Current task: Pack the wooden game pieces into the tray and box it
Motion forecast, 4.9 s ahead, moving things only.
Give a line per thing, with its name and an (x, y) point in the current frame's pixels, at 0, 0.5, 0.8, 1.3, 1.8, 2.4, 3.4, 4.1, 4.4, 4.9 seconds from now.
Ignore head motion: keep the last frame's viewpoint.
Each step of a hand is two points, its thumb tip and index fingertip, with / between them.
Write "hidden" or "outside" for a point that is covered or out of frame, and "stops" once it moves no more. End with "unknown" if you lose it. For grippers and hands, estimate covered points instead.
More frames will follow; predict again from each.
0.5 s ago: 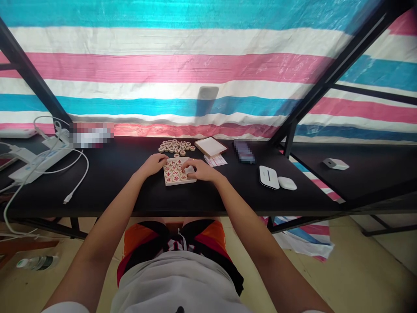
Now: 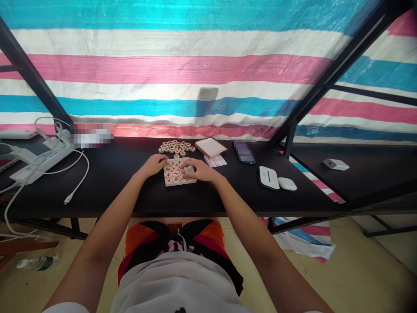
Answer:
round wooden piece, red character: (182, 153) (182, 153) (182, 153) (182, 153) (183, 153) (192, 159) (185, 163) hidden hidden hidden
round wooden piece, red character: (177, 156) (177, 156) (177, 156) (177, 156) (177, 156) (177, 156) (177, 156) (177, 156) (182, 157) (190, 158)
right hand: (184, 176)/(181, 172) (183, 176)/(182, 174) (186, 175)/(181, 172) (195, 159)/(185, 151) (186, 162)/(181, 152) (193, 160)/(190, 157) (185, 166)/(185, 169) (179, 164)/(174, 158) (182, 159)/(178, 160) (190, 160)/(190, 159)

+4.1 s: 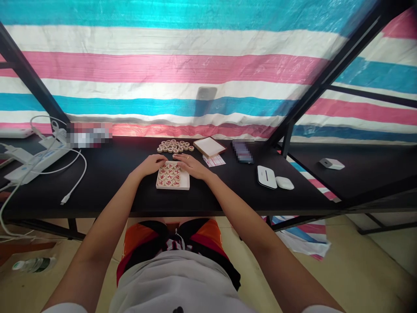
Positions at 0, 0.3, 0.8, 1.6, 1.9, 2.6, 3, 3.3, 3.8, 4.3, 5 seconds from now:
round wooden piece, red character: (175, 156) (180, 157) (189, 158) (183, 165) (183, 166) (182, 162) (182, 163) (182, 163) hidden hidden hidden
round wooden piece, red character: hidden hidden hidden hidden hidden hidden hidden (180, 149) (181, 149) (178, 152) (187, 156)
right hand: (178, 164)/(173, 158) (181, 159)/(177, 160) (189, 159)/(188, 159) (181, 171)/(182, 172) (183, 171)/(182, 171) (183, 170)/(181, 164) (183, 166)/(182, 162) (195, 159)/(188, 151) (192, 159)/(178, 147) (189, 159)/(177, 152) (194, 157)/(191, 154)

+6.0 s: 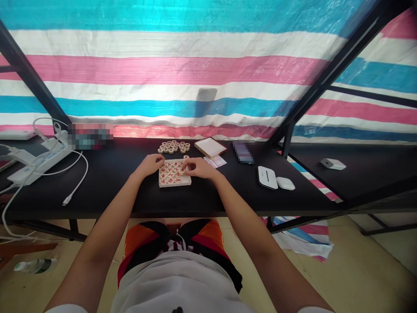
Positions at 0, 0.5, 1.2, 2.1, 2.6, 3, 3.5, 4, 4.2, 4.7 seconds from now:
right hand: (183, 174)/(184, 170) (181, 175)/(179, 168) (183, 173)/(182, 168) (183, 177)/(181, 172) (183, 175)/(179, 169) (183, 172)/(182, 172) (187, 160)/(182, 159) (190, 164)/(185, 159) (191, 162)/(189, 161) (183, 167)/(184, 166)

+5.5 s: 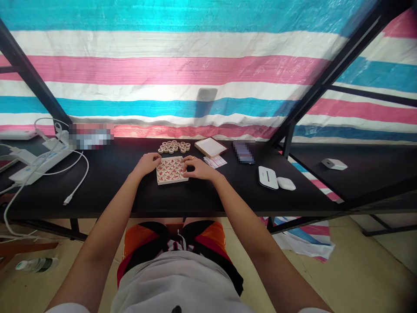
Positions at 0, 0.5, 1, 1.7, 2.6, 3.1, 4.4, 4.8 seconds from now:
round wooden piece, dark character: (160, 150) (159, 151) (159, 151) (162, 160) (163, 160) hidden hidden hidden
round wooden piece, dark character: hidden hidden (188, 149) (188, 149) (187, 148) (192, 155) (184, 159) (183, 159)
left hand: (159, 160)/(162, 161) (158, 153)/(161, 154) (153, 157)/(159, 151) (167, 161)/(166, 160) (166, 163)/(166, 159) stops
right hand: (184, 175)/(184, 173) (181, 169)/(181, 169) (191, 163)/(183, 164) (193, 162)/(183, 163) (188, 154)/(184, 148) (192, 156)/(191, 155) (182, 161)/(182, 160) (194, 158)/(183, 149)

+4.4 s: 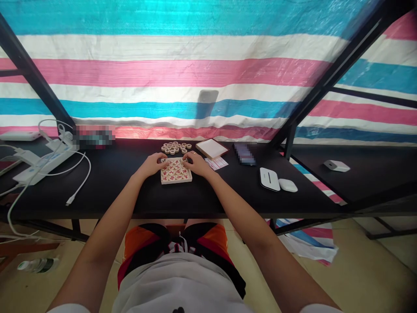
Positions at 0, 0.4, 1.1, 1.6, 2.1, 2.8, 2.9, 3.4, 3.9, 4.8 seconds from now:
round wooden piece, dark character: (184, 150) (184, 151) (190, 156) (175, 161) (171, 161) hidden hidden hidden hidden hidden
round wooden piece, dark character: hidden hidden hidden hidden (183, 148) (183, 148) (183, 148) (172, 157) (173, 161) hidden
round wooden piece, dark character: hidden hidden hidden hidden hidden hidden hidden hidden (177, 152) (190, 157)
left hand: (168, 163)/(167, 160) (164, 156)/(166, 158) (164, 160)/(167, 160) (167, 163)/(167, 160) (172, 163)/(172, 161) (174, 163)/(175, 163) (174, 162)/(175, 162) (168, 163)/(169, 161) stops
right hand: (184, 162)/(183, 161) (195, 159)/(184, 151) (189, 157)/(188, 155) (177, 164)/(175, 163) (194, 157)/(186, 153) unknown

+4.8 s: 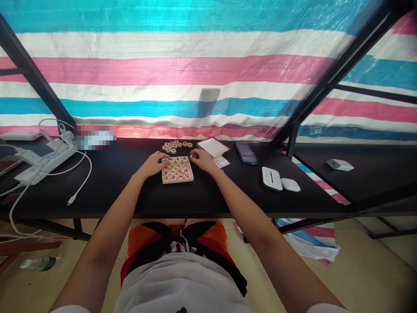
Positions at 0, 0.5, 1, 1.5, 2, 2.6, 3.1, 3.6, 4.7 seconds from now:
round wooden piece, dark character: (192, 156) (184, 165) (186, 162) (185, 162) (185, 163) (185, 163) (185, 163) hidden hidden
round wooden piece, dark character: hidden (168, 150) (168, 150) (168, 150) (168, 150) (167, 150) (161, 154) (158, 155) hidden
left hand: (169, 161)/(171, 159) (169, 161)/(170, 159) (168, 161)/(169, 159) (168, 161)/(169, 159) (158, 156)/(166, 154) (161, 159)/(167, 149) (158, 157)/(162, 156) (159, 158)/(159, 155) (159, 149)/(162, 150)
right hand: (191, 158)/(190, 155) (183, 169)/(183, 168) (186, 165)/(185, 164) (187, 164)/(184, 163) (189, 158)/(185, 159) (189, 160)/(185, 158) (189, 161)/(186, 159) (189, 160)/(186, 158) (183, 167)/(182, 157)

